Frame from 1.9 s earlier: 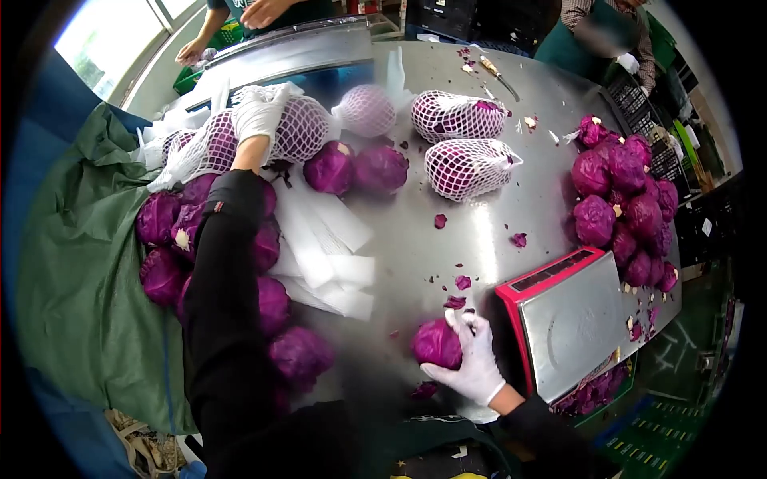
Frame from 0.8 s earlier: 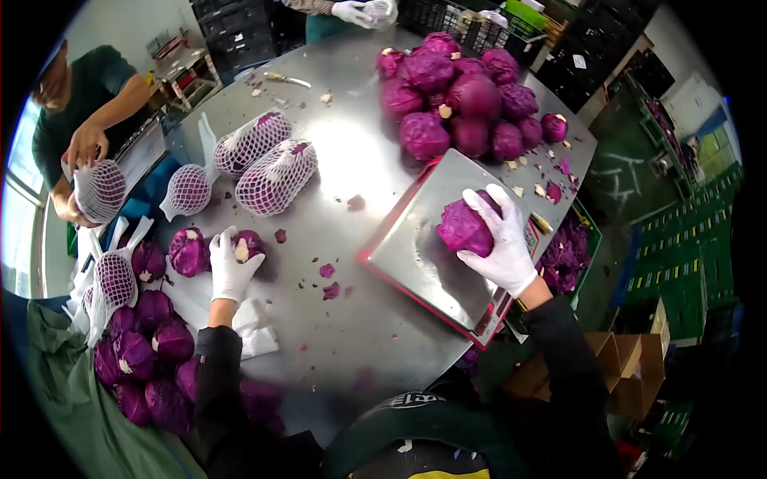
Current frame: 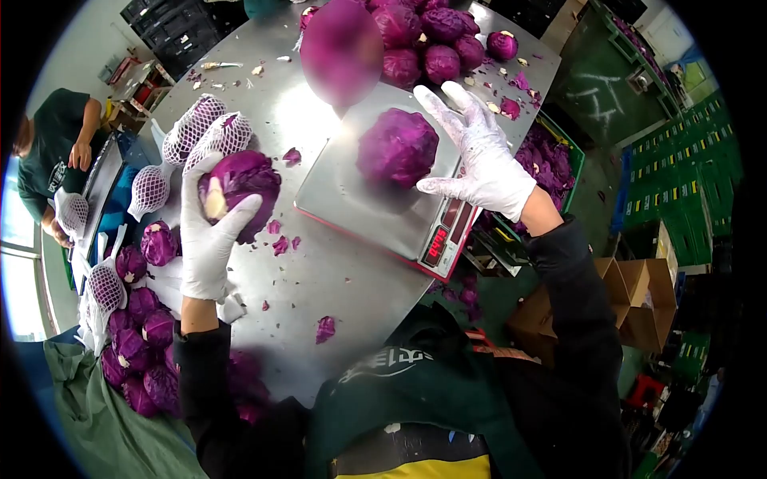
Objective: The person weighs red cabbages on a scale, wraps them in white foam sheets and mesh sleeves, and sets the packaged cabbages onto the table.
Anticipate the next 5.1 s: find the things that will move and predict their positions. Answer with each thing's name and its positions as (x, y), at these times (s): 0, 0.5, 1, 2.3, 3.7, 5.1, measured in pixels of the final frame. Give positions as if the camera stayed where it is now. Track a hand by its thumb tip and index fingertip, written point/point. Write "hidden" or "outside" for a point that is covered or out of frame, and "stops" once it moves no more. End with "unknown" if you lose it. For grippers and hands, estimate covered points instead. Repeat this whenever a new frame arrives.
red cabbage: (240, 194) (333, 167) (342, 170) (329, 168) (311, 161) (323, 149)
white foam mesh sleeve: hidden hidden hidden hidden (177, 237) (294, 231)
left hand: (256, 199)/(220, 159) (355, 180)/(303, 146) (350, 196)/(312, 139) (321, 192)/(288, 151) (139, 221)/(143, 213) (215, 190)/(198, 165)
right hand: (421, 187)/(421, 96) (390, 176)/(389, 105) (404, 157)/(409, 104) (402, 155)/(391, 93) (288, 184)/(271, 150) (303, 195)/(305, 198)

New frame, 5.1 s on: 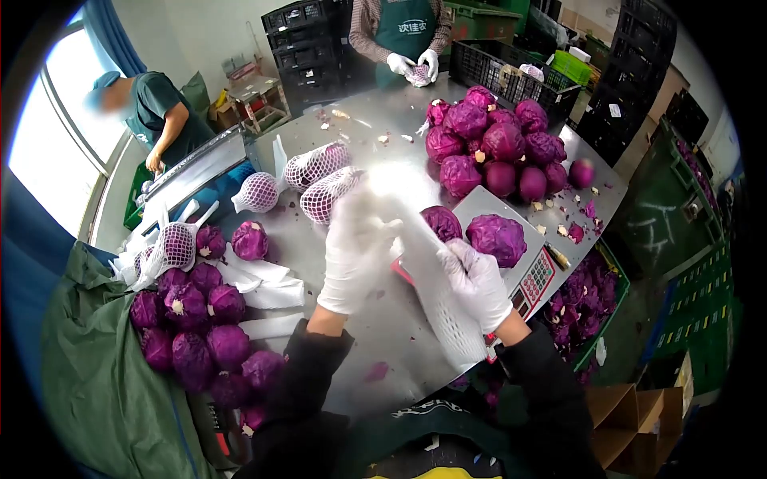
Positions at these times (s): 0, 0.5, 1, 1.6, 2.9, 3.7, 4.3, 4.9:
red cabbage: (495, 239) (495, 239) (495, 239) (495, 239) (495, 239) (495, 239) (495, 239) (518, 232)
red cabbage: (439, 226) (439, 226) (439, 226) (439, 226) (439, 226) (439, 226) (439, 226) (464, 224)
white foam mesh sleeve: (429, 273) (386, 302) (369, 269) hidden (492, 305) (454, 259) (476, 235) (477, 244)
left hand: (386, 223)/(381, 201) (413, 242)/(424, 228) (473, 257)/(478, 237) (534, 280)/(537, 261) (433, 305)/(460, 301) (402, 235)/(395, 218) (432, 196)/(444, 197) (437, 207)/(450, 203)
right hand: (444, 252)/(439, 255) (437, 260)/(425, 277) (417, 266)/(407, 255) (461, 277)/(470, 258) (570, 284)/(538, 269) (506, 255)/(539, 239) (536, 219)/(528, 211) (544, 216)/(531, 208)

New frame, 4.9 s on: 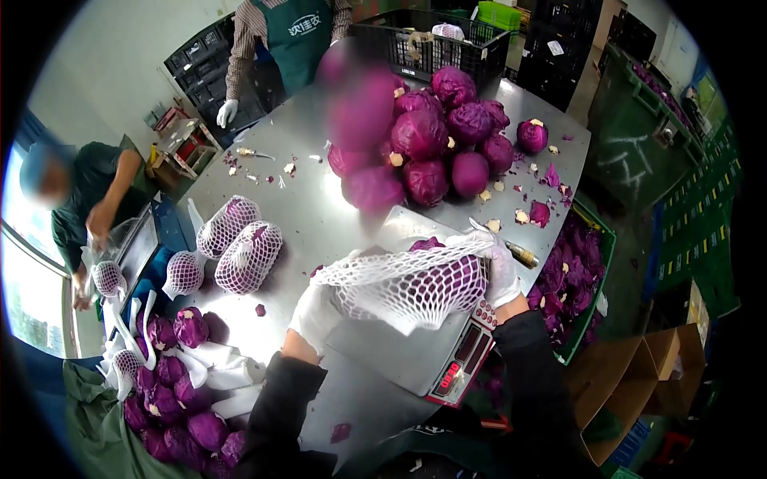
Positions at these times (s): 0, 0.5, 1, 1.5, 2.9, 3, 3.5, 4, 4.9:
red cabbage: (446, 273) (413, 273) (417, 323) (419, 341) (430, 344) (417, 357) (430, 338) (359, 314) (256, 270)
red cabbage: (369, 285) (360, 289) (358, 344) (369, 352) (361, 331) (354, 334) (357, 330) (297, 314) (233, 290)
white foam mesh sleeve: (405, 285) (384, 304) (385, 327) (385, 342) (390, 338) (385, 336) (394, 330) (328, 313) (246, 281)
left hand: (335, 268)/(353, 253) (321, 297)/(327, 291) (370, 387)/(383, 378) (355, 376)/(346, 331) (397, 436)/(410, 429) (389, 460)/(403, 452) (271, 308)/(280, 291) (260, 303)/(273, 283) (226, 293)/(210, 279)
right hand: (477, 246)/(457, 238) (450, 284)/(450, 284) (421, 335)/(409, 277) (384, 320)/(379, 307) (379, 363)/(353, 318) (384, 372)/(356, 318) (476, 323)/(479, 289) (364, 292)/(369, 268) (249, 253)/(252, 233)

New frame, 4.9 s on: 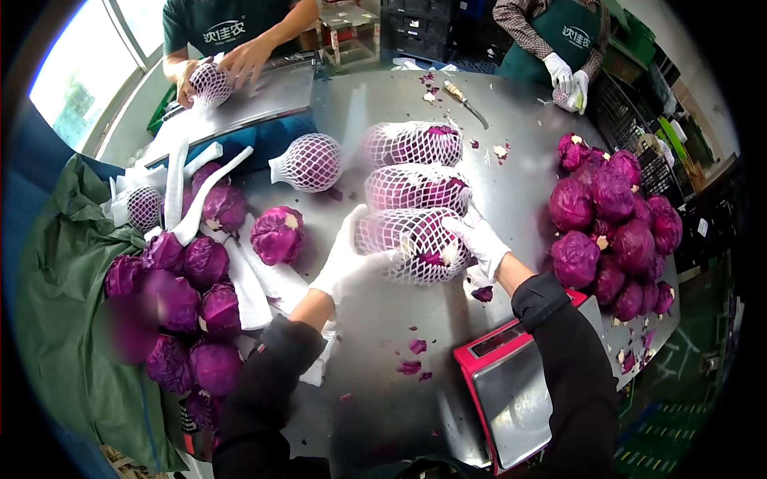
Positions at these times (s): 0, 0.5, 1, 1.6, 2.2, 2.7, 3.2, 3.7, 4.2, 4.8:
red cabbage: (436, 245) (426, 205) stops
red cabbage: (386, 243) (378, 204) (373, 209) stops
white foam mesh sleeve: (410, 245) (403, 205) stops
red cabbage: (256, 418) (256, 418) (256, 418) (251, 410) (280, 430) (561, 409) (583, 406) (583, 407) (581, 405) (542, 421)
red cabbage: (205, 410) (205, 410) (205, 410) (229, 449) (238, 461) (290, 435) (314, 431) (314, 431) (345, 435) (381, 438)
left hand: (399, 258)/(366, 210) (388, 206)/(349, 172) (233, 292)/(224, 259) (224, 460)/(187, 432) (254, 472)/(209, 447) (305, 449)/(280, 409) (314, 409)/(319, 371) (326, 392)/(341, 358) (349, 451)/(350, 413) (388, 467)/(380, 415)
right hand: (444, 222)/(449, 195) (432, 180)/(452, 168) (407, 272)/(409, 249) (237, 432)/(243, 385) (263, 442)/(266, 407) (572, 413)/(577, 376) (607, 421)/(624, 374) (625, 437)/(630, 407) (568, 429)/(611, 385) (531, 447)/(568, 415)

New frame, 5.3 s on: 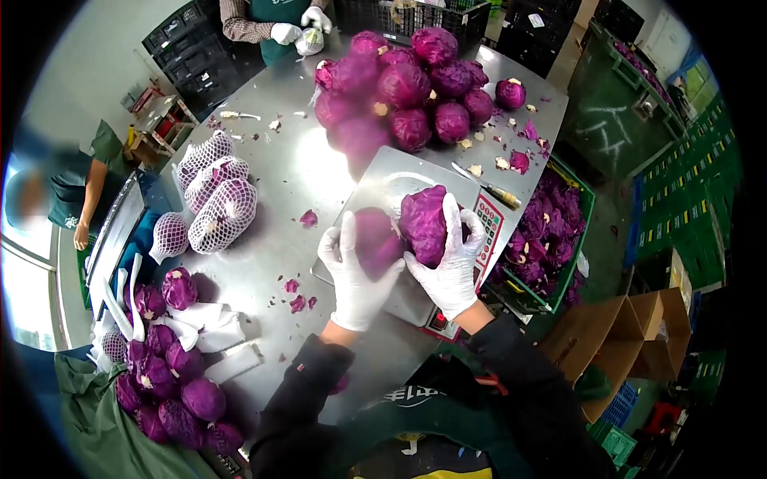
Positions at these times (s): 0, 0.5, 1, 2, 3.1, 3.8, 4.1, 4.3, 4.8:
white foam mesh sleeve: hidden hidden hidden (218, 342) (334, 313) (358, 343) (420, 320) (405, 334) (395, 269)
left hand: (397, 264)/(346, 217) (393, 269)/(366, 213) (385, 255)/(365, 196) (231, 337)/(217, 325) (260, 280)/(261, 277) (282, 272)/(310, 269) (324, 316)/(374, 316) (312, 342)/(342, 306) (332, 279)/(317, 253)
right hand: (412, 257)/(453, 200) (420, 262)/(467, 201) (424, 261)/(458, 199) (452, 254)/(459, 213) (347, 280)/(347, 281) (382, 282)/(351, 288) (514, 226)/(430, 227) (514, 297)/(447, 275) (452, 240)/(488, 202)

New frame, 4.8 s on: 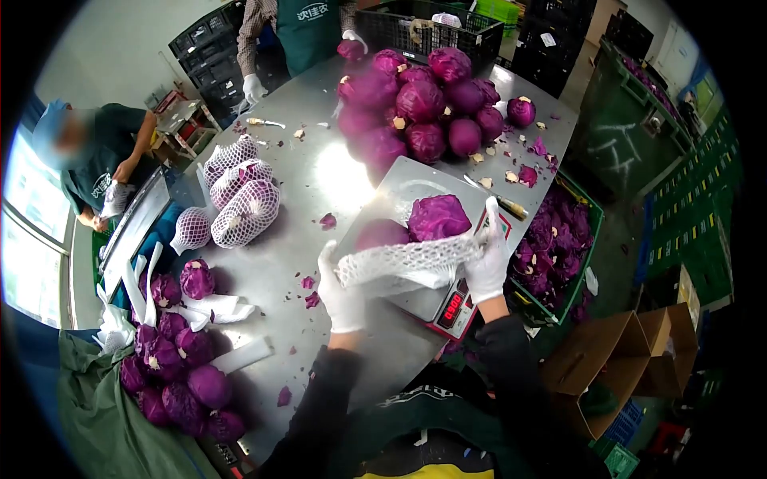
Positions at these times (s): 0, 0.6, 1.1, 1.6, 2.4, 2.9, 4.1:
red cabbage: (437, 223) (439, 189) (443, 211) (447, 227) (237, 155) (219, 153) hidden
red cabbage: (382, 244) (381, 205) (383, 226) (388, 237) (207, 175) (201, 164) hidden
white foam mesh sleeve: (407, 262) (408, 198) (412, 213) (413, 217) (228, 166) (218, 158) (96, 257)
left hand: (349, 271)/(336, 245) (350, 187)/(363, 183) (364, 239)/(371, 227) (373, 256)/(359, 190) (212, 193)/(193, 170) (200, 172)/(182, 166) (203, 444)/(184, 445)
right hand: (459, 236)/(493, 204) (457, 173)/(448, 160) (469, 216)/(460, 211) (462, 227)/(474, 174) (246, 177)/(248, 128) (224, 166)/(230, 125) (205, 389)/(191, 383)

